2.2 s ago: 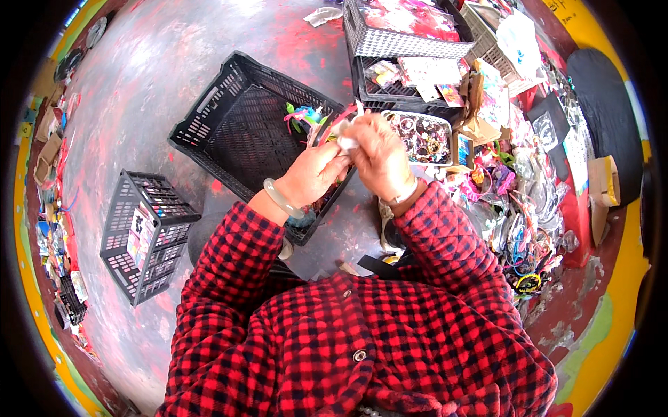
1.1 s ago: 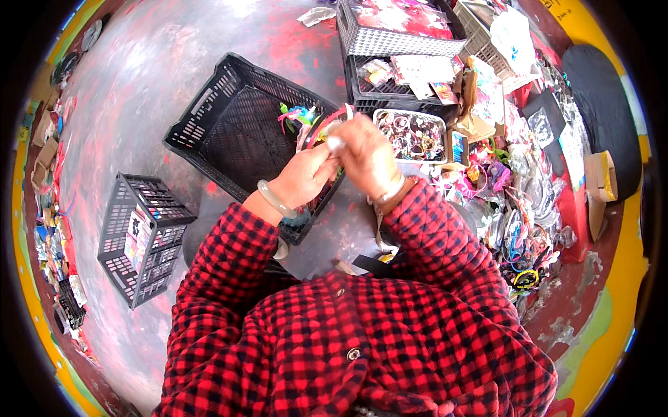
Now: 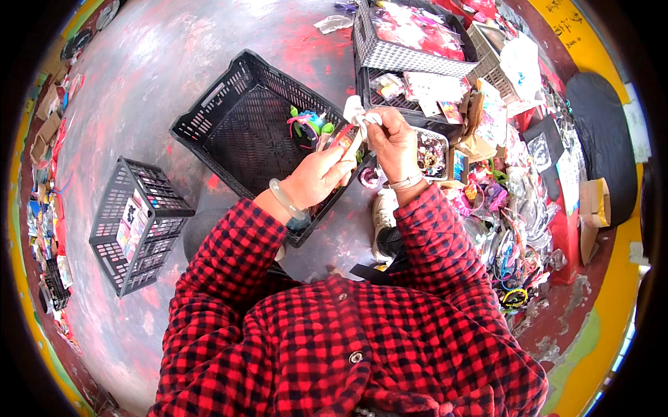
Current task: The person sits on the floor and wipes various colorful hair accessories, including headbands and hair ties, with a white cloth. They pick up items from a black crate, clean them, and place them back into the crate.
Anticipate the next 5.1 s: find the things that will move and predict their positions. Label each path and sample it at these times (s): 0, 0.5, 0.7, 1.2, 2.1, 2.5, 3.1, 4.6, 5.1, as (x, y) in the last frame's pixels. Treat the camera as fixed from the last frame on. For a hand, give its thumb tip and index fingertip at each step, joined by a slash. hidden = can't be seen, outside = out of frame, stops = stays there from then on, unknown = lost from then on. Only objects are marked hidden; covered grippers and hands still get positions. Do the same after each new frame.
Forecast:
white wiping cloth: (358, 113) (352, 127) (368, 124) (398, 115) (370, 142) (389, 129) (338, 126) (329, 174) (332, 163)
bunch of red and pink headbands with pale bow: (348, 138) (336, 139) (352, 143) (346, 128) (345, 137) (353, 145) (319, 134) stops
left hand: (350, 164)/(354, 167) (347, 163)/(349, 166) (349, 169)/(352, 169) (336, 148)/(346, 154) (351, 176)/(353, 174) (350, 182)/(350, 178) (313, 121)/(330, 122) (293, 110)/(308, 121) (272, 98)/(316, 112)
right hand: (370, 127)/(367, 119) (358, 144)/(354, 137) (369, 129)/(366, 122) (401, 109)/(399, 111) (388, 132)/(376, 129) (409, 120)/(400, 117) (351, 138)/(346, 122) (339, 186)/(324, 167) (342, 173)/(333, 162)

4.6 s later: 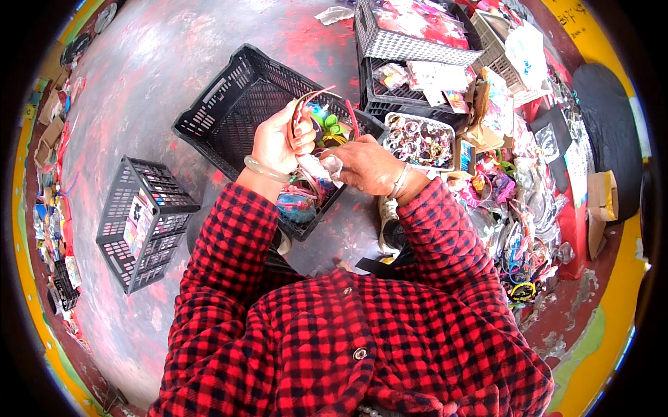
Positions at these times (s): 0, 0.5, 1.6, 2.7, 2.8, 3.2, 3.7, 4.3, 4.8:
white wiping cloth: (331, 167) (334, 155) (381, 125) (365, 151) (365, 152) (361, 155) (361, 157) (356, 159) (449, 152)
bunch of red and pink headbands with pale bow: (316, 127) (315, 126) (265, 111) (305, 136) (306, 134) stops
left hand: (293, 102)/(308, 113) (271, 91)/(316, 103) (250, 99)/(259, 97) (298, 127)/(301, 127) (299, 125)/(303, 126) (310, 134)/(310, 134) (311, 130)/(310, 129) (306, 138)/(310, 138) (284, 145)/(285, 137)
right hand: (342, 178)/(325, 159) (344, 165)/(335, 154) (389, 127)/(388, 124) (371, 155)/(363, 143) (369, 156)/(362, 145) (367, 158)/(359, 146) (368, 163)/(358, 150) (364, 162)/(354, 153) (456, 165)/(450, 143)

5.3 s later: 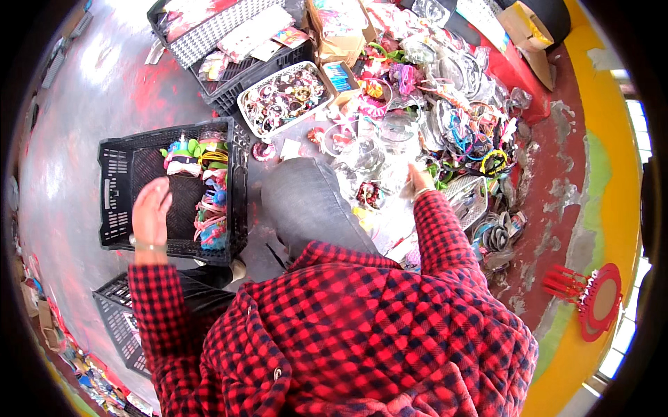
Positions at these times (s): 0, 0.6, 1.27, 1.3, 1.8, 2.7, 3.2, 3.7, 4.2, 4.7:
white wiping cloth: (408, 186) (349, 168) hidden hidden hidden hidden hidden hidden (181, 210) (192, 202)
bunch of white and light blue bow headbands: (353, 144) (345, 142) (360, 146) (359, 145) (360, 142) (348, 128) (299, 84) (113, 208) (127, 209) (139, 211)
left hand: (156, 189)/(160, 182) (175, 213)/(179, 210) (182, 209)/(187, 207) (182, 209)/(187, 207) (184, 210)/(189, 208) (182, 210)/(187, 208) (181, 205)/(184, 198) (138, 211)/(147, 195) (175, 214)/(176, 211) (106, 214)/(112, 211)
right hand: (408, 165)/(407, 174) (349, 154)/(354, 153) (374, 149)/(379, 147) (375, 148)/(380, 146) (376, 141)/(381, 143) (350, 135)/(348, 139) (309, 91)/(305, 92) (166, 222)/(156, 211) (143, 178)/(152, 190) (158, 168)/(167, 183)

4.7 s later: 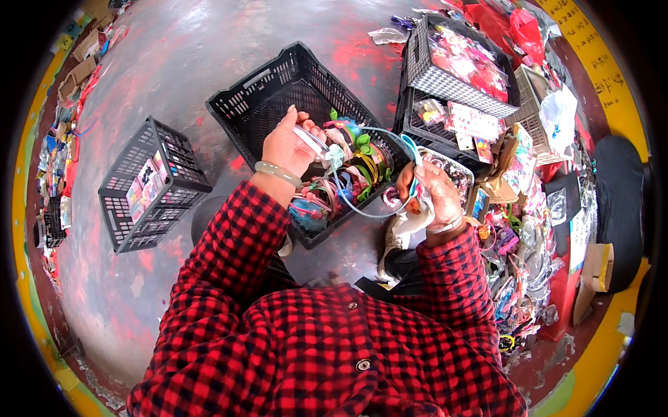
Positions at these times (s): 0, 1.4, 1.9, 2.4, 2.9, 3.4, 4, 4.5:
white wiping cloth: (415, 217) (378, 208) (383, 208) (378, 207) (379, 208) (377, 211) stops
left hand: (291, 106)/(304, 115) (360, 152)/(367, 149) (345, 135)/(354, 150) (342, 139)/(352, 138) (360, 154)/(372, 155) (356, 146)/(369, 150) (357, 153)/(368, 154) (365, 158)/(379, 159)
right hand: (420, 168)/(409, 181) (373, 174)/(368, 160) (382, 165)/(381, 162) (368, 172)/(370, 166) (371, 175)/(372, 166) (362, 179)/(362, 171) (371, 173)/(362, 170) (366, 184)/(359, 176)

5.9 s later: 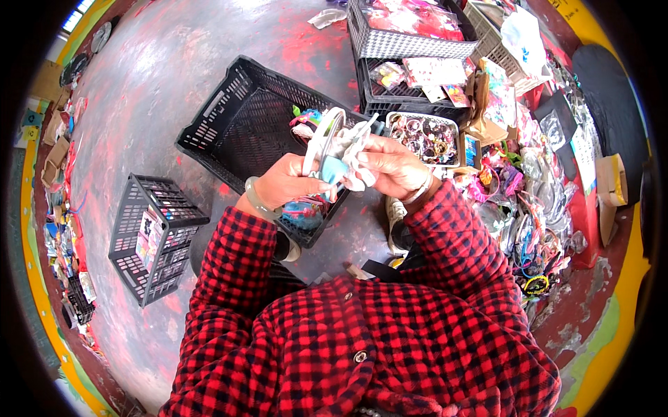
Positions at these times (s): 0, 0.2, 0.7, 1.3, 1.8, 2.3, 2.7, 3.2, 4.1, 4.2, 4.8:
white wiping cloth: (358, 172) (348, 176) (343, 162) (339, 161) (346, 188) (368, 131) (354, 133) (349, 133) (368, 131) (378, 129) (360, 127)
bunch of white and light blue bow headbands: (335, 149) (339, 158) (331, 157) (341, 166) (328, 154) (319, 143) (332, 145) (327, 143) (334, 145) (336, 146) (318, 136)
left hand: (327, 187)/(337, 182) (337, 196)/(349, 187) (300, 131)/(315, 142) (340, 176)/(345, 156) (323, 144)/(329, 137) (283, 124)/(291, 130) (338, 159)/(339, 154) (340, 167)/(340, 156) (341, 174)/(341, 167) (342, 176)/(342, 166) (331, 155)/(333, 145)
right hand: (365, 156)/(342, 146) (350, 153)/(330, 141) (359, 145)/(348, 143) (352, 150)/(339, 142) (340, 184)/(331, 174) (385, 122)/(378, 120) (376, 123)/(368, 118) (352, 137)/(341, 134) (380, 115)/(372, 116) (386, 113)/(377, 113) (361, 122)/(358, 116)

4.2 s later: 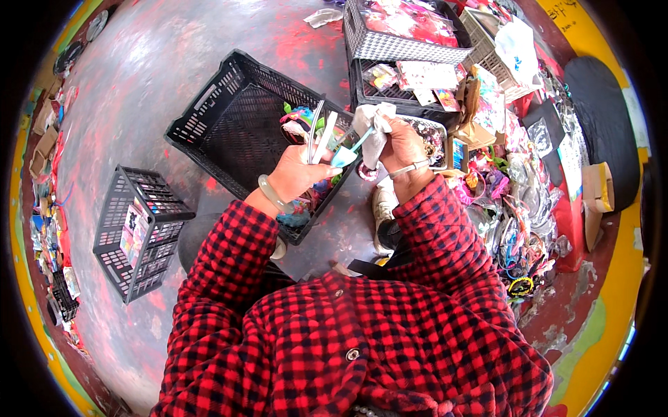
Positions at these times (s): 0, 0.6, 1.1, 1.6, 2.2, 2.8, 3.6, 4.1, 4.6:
white wiping cloth: (373, 127) (355, 123) (333, 136) (371, 127) (351, 138) (323, 144) (336, 148) (328, 154) (333, 173)
bunch of white and light blue bow headbands: (330, 142) (312, 131) (313, 129) (319, 133) (295, 134) (309, 136) (307, 131) (292, 124) (268, 122)
left hand: (334, 172)/(335, 162) (324, 151)/(326, 141) (325, 160)/(329, 149) (325, 152)/(331, 142) (301, 130)/(303, 127) (305, 129)/(311, 133) (287, 119)/(306, 121) (273, 113)/(283, 129) (239, 110)/(241, 137)
right hand: (381, 111)/(372, 111) (356, 119)/(354, 113) (330, 147)/(333, 142) (370, 110)/(370, 112) (356, 130)/(350, 133) (336, 154)/(341, 154) (340, 151)/(346, 152) (331, 162)/(334, 160) (346, 174)/(340, 166)

